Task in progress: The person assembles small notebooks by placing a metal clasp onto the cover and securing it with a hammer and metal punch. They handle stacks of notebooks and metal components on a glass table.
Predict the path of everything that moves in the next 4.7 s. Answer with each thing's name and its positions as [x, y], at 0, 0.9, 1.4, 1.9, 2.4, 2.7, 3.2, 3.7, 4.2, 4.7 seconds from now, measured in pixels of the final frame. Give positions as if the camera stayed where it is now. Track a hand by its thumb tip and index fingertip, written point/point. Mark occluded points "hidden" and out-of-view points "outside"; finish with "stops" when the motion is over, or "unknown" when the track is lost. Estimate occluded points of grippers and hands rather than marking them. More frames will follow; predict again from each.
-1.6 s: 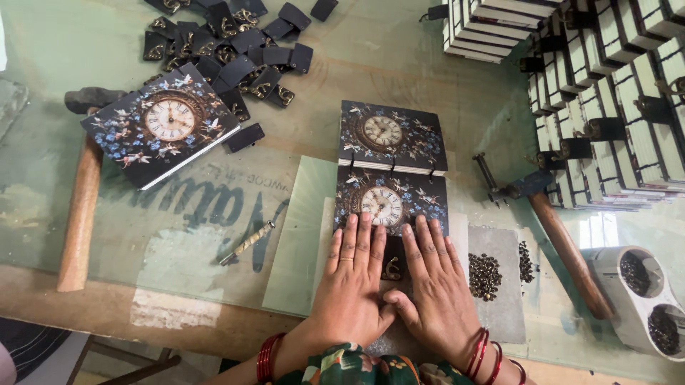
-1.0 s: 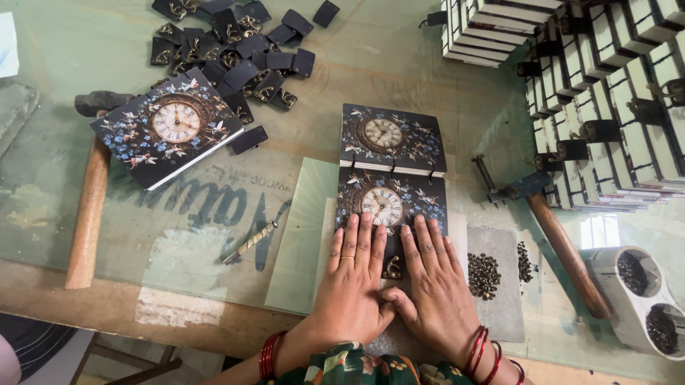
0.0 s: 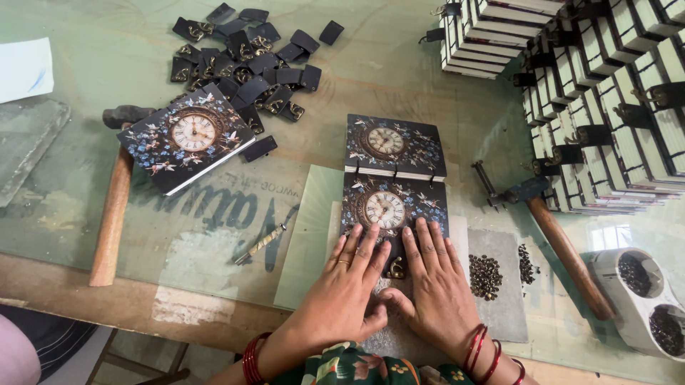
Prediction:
left hand: [384, 308]/[382, 241] [383, 308]/[380, 241] [382, 312]/[388, 251] [390, 315]/[390, 250] [398, 321]/[393, 253] [398, 325]/[393, 255] [394, 325]/[392, 255] [395, 325]/[392, 253] [399, 310]/[389, 255] [400, 311]/[390, 254]
right hand: [382, 290]/[410, 228] [396, 284]/[407, 240] [401, 283]/[406, 241] [407, 283]/[407, 241] [387, 288]/[418, 230] [382, 293]/[417, 233] [378, 295]/[418, 231] [379, 292]/[417, 231] [388, 300]/[405, 243] [375, 295]/[401, 242]

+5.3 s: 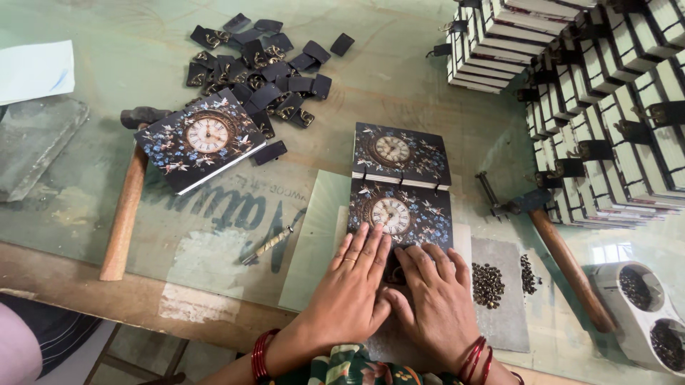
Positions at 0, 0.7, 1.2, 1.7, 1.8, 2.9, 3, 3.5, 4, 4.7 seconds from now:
metal punch tool: [490, 195] [490, 195] [490, 195] [490, 195] [490, 195] [425, 226] [420, 228] [416, 227] [412, 227] [409, 226]
left hand: [389, 295]/[380, 233] [393, 296]/[382, 228] [393, 301]/[384, 231] [391, 324]/[389, 259] [393, 324]/[389, 261] [407, 320]/[389, 253] stops
right hand: [387, 293]/[404, 247] [383, 301]/[403, 251] [381, 302]/[403, 251] [387, 303]/[404, 252] [390, 302]/[403, 251] [436, 231]/[425, 223] [427, 233]/[417, 226] [419, 233]/[418, 229] [416, 235]/[420, 231] [412, 236]/[416, 229]

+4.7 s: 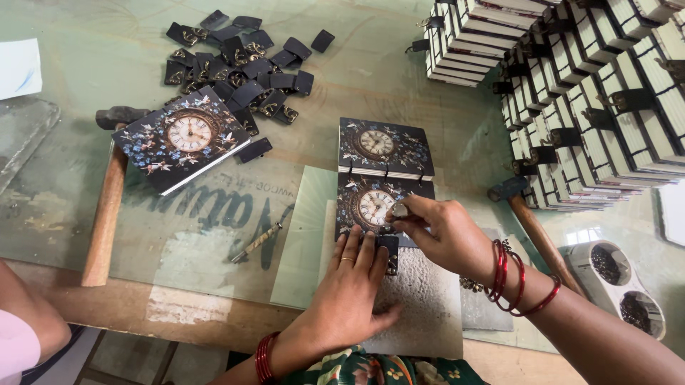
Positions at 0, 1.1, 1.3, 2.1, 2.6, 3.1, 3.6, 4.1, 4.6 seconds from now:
metal punch tool: [395, 216] [396, 218] [399, 217] [401, 218] [399, 217] [400, 217] [402, 223] stops
left hand: [398, 307]/[377, 246] [397, 310]/[377, 246] [398, 310]/[377, 246] [367, 267]/[356, 230] [389, 229]/[399, 200] [400, 231]/[388, 223] [398, 235]/[386, 226] stops
right hand: [399, 225]/[402, 219] [398, 228]/[402, 223] [401, 228]/[404, 223] [402, 229]/[413, 224] [401, 227]/[410, 222] [415, 232]/[423, 221] [381, 293]/[384, 257] [384, 292]/[397, 249] [362, 287]/[407, 227]

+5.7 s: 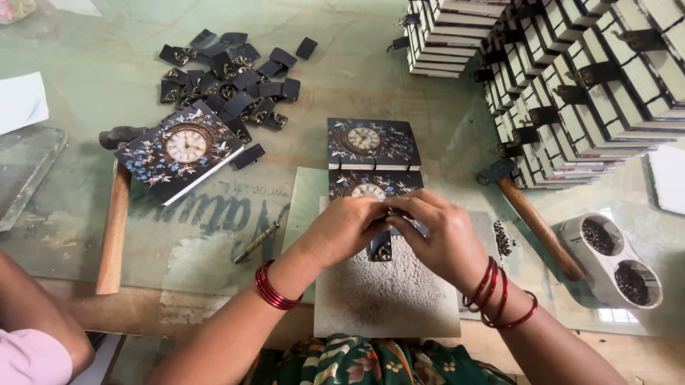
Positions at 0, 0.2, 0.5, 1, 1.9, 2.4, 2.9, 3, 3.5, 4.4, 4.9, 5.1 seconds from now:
blue-headed hammer with wooden handle: [531, 217] [531, 217] [531, 217] [531, 217] [531, 217] [531, 217] [531, 217] [531, 217] [531, 217] [511, 217] [461, 233] [462, 232]
left hand: [388, 225]/[389, 215] [391, 225]/[393, 216] [367, 210]/[374, 177] [410, 275]/[358, 208] [383, 226]/[383, 205] [386, 220]/[388, 204] [387, 218]/[387, 207] [387, 219]/[387, 209] [391, 226]/[381, 220] [393, 224]/[379, 220] [395, 224]/[386, 217] [396, 223]/[388, 217]
right hand: [396, 222]/[392, 201] [394, 219]/[388, 203] [391, 218]/[392, 204] [391, 220]/[390, 206] [391, 216]/[391, 204] [390, 214]/[389, 204] [391, 214]/[387, 204] [390, 214]/[388, 204] [461, 214]/[469, 175] [509, 230]/[503, 213] [469, 256]/[460, 214] [465, 254]/[459, 212]

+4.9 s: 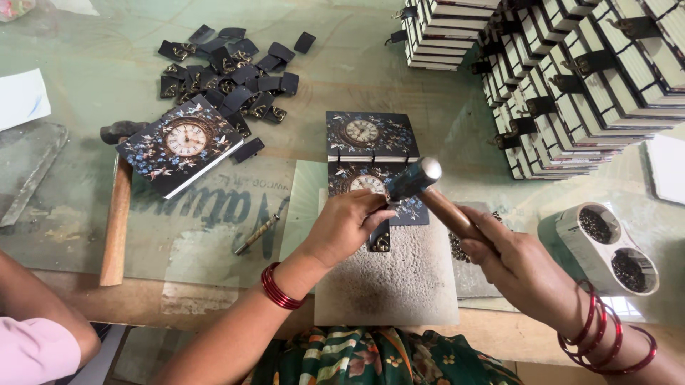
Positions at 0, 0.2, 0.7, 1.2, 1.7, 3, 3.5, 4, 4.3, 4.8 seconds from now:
metal punch tool: [389, 203] [389, 203] [388, 202] [385, 206] [385, 207] [379, 172] [381, 163] [372, 146] [347, 166] [364, 168]
blue-headed hammer with wooden handle: [458, 221] [460, 221] [460, 221] [453, 226] [460, 234] [529, 229] stops
black leather tab with metal clasp: [379, 237] [379, 237] [379, 237] [379, 237] [379, 237] [379, 237] [391, 189] [414, 253] [435, 240] [463, 176]
left hand: [393, 215]/[385, 208] [395, 213]/[387, 207] [393, 212]/[386, 207] [393, 215]/[384, 211] [392, 218]/[380, 213] [387, 164]/[382, 171] [388, 157]/[386, 166] [369, 133]/[371, 139] [345, 156]/[351, 159] [369, 171]/[369, 167]
right hand: [467, 244]/[458, 203] [463, 243]/[456, 202] [462, 244]/[453, 202] [466, 250]/[463, 203] [470, 264]/[465, 217] [414, 218]/[411, 184] [400, 207]/[402, 178] [424, 252]/[414, 247] [445, 244]/[431, 228] [463, 196]/[454, 177]

